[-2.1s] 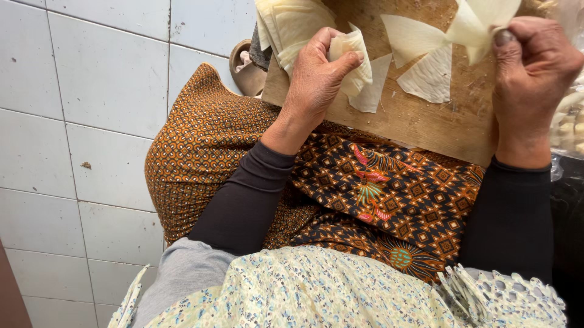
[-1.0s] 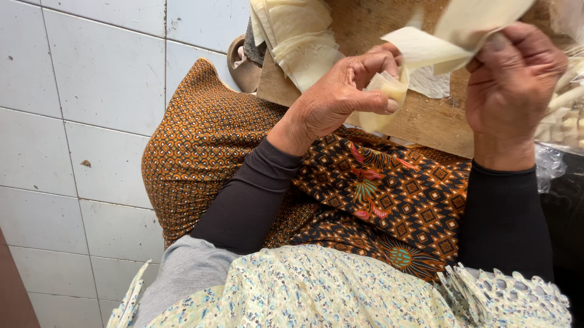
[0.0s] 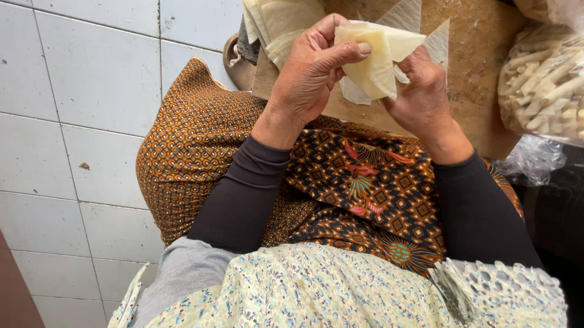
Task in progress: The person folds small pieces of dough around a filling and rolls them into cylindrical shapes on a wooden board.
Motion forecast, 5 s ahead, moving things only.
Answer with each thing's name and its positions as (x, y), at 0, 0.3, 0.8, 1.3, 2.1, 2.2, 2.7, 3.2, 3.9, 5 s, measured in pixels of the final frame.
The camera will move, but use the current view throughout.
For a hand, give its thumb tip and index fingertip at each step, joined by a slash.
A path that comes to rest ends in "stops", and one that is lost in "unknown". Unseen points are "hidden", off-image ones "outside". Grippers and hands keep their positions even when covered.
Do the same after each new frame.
small stack of dough wrappers: (370, 60) (362, 46) (370, 56) (375, 60) (378, 64) (380, 66) (391, 87) (396, 97) (384, 84) (312, 45)
triangular dough wrapper: (400, 75) (402, 70) (381, 113) (375, 112) (385, 106) (383, 108) (391, 99) stops
triangular dough wrapper: (404, 43) (395, 27) (403, 41) (407, 48) (411, 55) (413, 57) (421, 83) (426, 74) (423, 104) (423, 104)
left hand: (362, 48)/(356, 39) (350, 38)/(350, 19) (364, 42)/(367, 31) (375, 51)/(376, 33) (381, 55)/(380, 42) (384, 56)/(381, 45) (395, 78)/(392, 69) (404, 93)/(399, 80) (391, 79)/(385, 71) (311, 27)/(305, 8)
right hand: (377, 74)/(383, 46) (416, 90)/(411, 82) (412, 108)/(411, 93) (393, 101)/(400, 100) (409, 104)/(416, 102) (406, 108)/(413, 107) (424, 101)/(430, 82) (442, 86)/(432, 80) (454, 109)/(454, 100) (421, 78)/(425, 69)

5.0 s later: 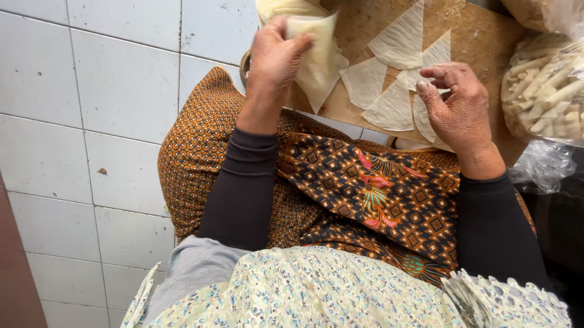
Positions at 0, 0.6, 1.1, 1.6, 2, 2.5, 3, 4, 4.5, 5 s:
small stack of dough wrappers: (315, 55) (304, 42) (291, 36) stops
left hand: (314, 38)/(308, 22) (281, 38)/(264, 24) (301, 29)/(272, 15) (323, 48)/(306, 33) (347, 80)/(348, 70) (357, 91)/(358, 82) (365, 104)/(368, 94) (373, 118)/(374, 110) stops
right hand: (420, 84)/(424, 75) (387, 61)/(388, 49) unknown

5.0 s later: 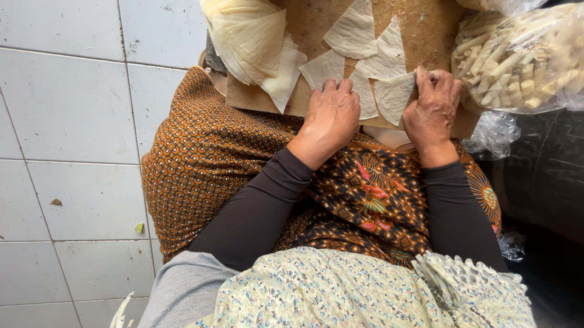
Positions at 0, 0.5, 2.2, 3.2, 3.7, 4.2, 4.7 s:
triangular dough wrapper: (323, 69) (321, 70) (304, 77) stops
left hand: (348, 112)/(348, 106) (325, 106)/(323, 101) (322, 96)/(322, 90) (343, 114)/(341, 110) (343, 113)/(341, 108) (341, 116)/(340, 112) (340, 117)/(339, 111)
right hand: (425, 97)/(416, 78) (366, 83)/(349, 66) unknown

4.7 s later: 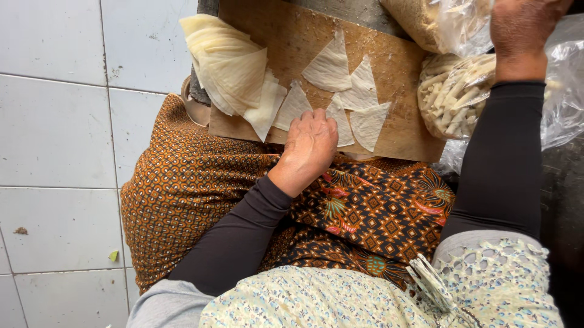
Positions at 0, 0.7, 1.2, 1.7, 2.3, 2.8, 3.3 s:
small yellow-orange plastic spoon: hidden (494, 4) (483, 19) hidden hidden hidden hidden
right hand: outside/(515, 7) (506, 16)/(507, 17) (500, 27)/(495, 24) (517, 10)/(511, 17) (498, 1)/(489, 9) (487, 3)/(477, 12) (480, 7)/(474, 10)

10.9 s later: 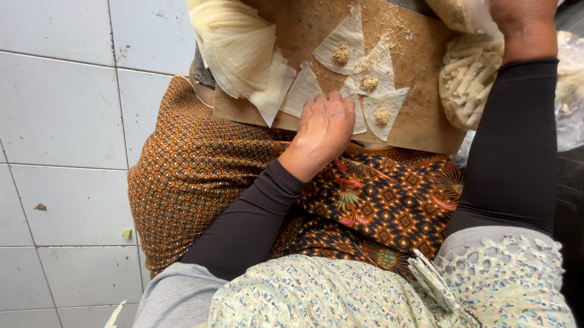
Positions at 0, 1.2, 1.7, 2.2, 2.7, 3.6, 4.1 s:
small yellow-orange plastic spoon: hidden (372, 109) (429, 59) hidden hidden hidden hidden
left hand: (341, 118)/(341, 114) (317, 108)/(310, 92) (314, 101)/(313, 92) (311, 99)/(313, 93) (312, 101)/(312, 94) (286, 92)/(285, 82) (295, 92)/(295, 86)

